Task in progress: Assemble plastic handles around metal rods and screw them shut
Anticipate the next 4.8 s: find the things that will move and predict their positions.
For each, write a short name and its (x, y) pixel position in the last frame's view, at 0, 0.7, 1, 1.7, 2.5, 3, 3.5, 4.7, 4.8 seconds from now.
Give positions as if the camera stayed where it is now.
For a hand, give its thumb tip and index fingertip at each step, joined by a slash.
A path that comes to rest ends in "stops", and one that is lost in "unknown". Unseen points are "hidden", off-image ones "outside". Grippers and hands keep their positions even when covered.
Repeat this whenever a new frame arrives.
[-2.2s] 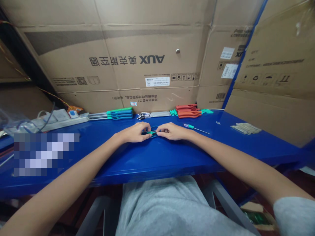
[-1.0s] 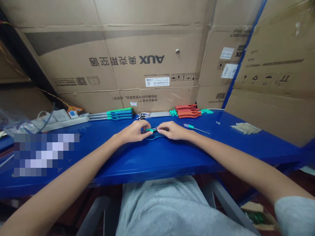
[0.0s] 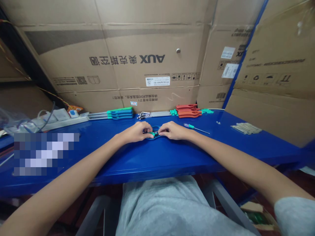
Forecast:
left hand: (154, 137)/(151, 135) (155, 137)/(151, 135) (151, 134)/(153, 136) (151, 138)/(151, 137) (149, 137)/(150, 134) (154, 139)/(154, 135) (154, 139)/(156, 135) (147, 138)/(150, 131) (141, 138)/(143, 135)

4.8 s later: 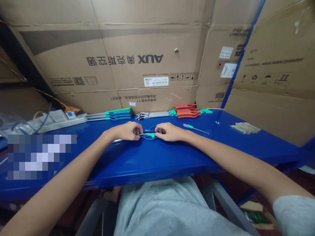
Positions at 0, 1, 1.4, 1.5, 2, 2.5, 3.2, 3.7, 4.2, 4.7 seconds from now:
metal rod: (123, 139) (125, 139) (141, 133) (142, 133) (141, 133) (142, 134) (122, 139) (127, 139) stops

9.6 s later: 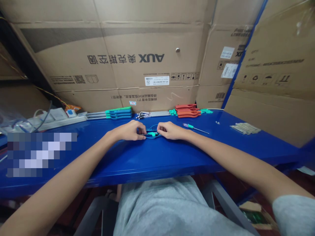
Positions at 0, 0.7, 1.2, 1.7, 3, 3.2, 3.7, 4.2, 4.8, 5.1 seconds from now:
blue handle cover half: (154, 127) (154, 127) (154, 127) (154, 127) (154, 127) (154, 127) (154, 127) (154, 127) (160, 126) (160, 126)
metal rod: hidden hidden hidden hidden hidden hidden (128, 137) (143, 135) stops
left hand: (146, 138)/(146, 136) (152, 140)/(151, 136) (151, 140)/(154, 135) (151, 140)/(156, 134) (152, 140)/(152, 136) (152, 140)/(152, 135) (135, 126)/(138, 127) (143, 135)/(142, 136) stops
right hand: (159, 132)/(158, 133) (162, 135)/(156, 133) (161, 136)/(155, 134) (161, 136)/(155, 134) (173, 120)/(167, 121) (178, 120)/(174, 119) (171, 130)/(168, 127) stops

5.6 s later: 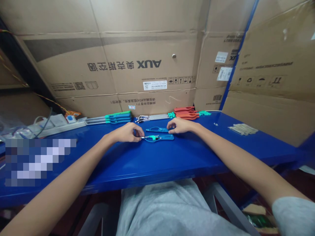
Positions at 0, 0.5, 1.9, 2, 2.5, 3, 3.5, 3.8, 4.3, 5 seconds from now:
blue handle cover half: (159, 130) (160, 130) (159, 130) (159, 130) (160, 130) (160, 122) (156, 124) (156, 124) (157, 133) (156, 126)
metal rod: (143, 138) (143, 138) (142, 138) (142, 138) (142, 138) (141, 138) (129, 139) stops
left hand: (141, 140)/(143, 139) (142, 140)/(143, 139) (142, 140)/(142, 140) (142, 139)/(142, 140) (140, 139)/(141, 141) (140, 139)/(141, 139) (142, 129)/(141, 126) (141, 128)/(141, 126) (142, 136)/(141, 135) (141, 130)/(140, 130)
right hand: (169, 133)/(167, 131) (169, 133)/(167, 131) (169, 133)/(167, 131) (169, 133)/(167, 131) (169, 133)/(167, 132) (167, 116)/(167, 120) (165, 117)/(164, 121) (163, 119)/(162, 122) (165, 139)/(163, 131) (170, 126)/(167, 120)

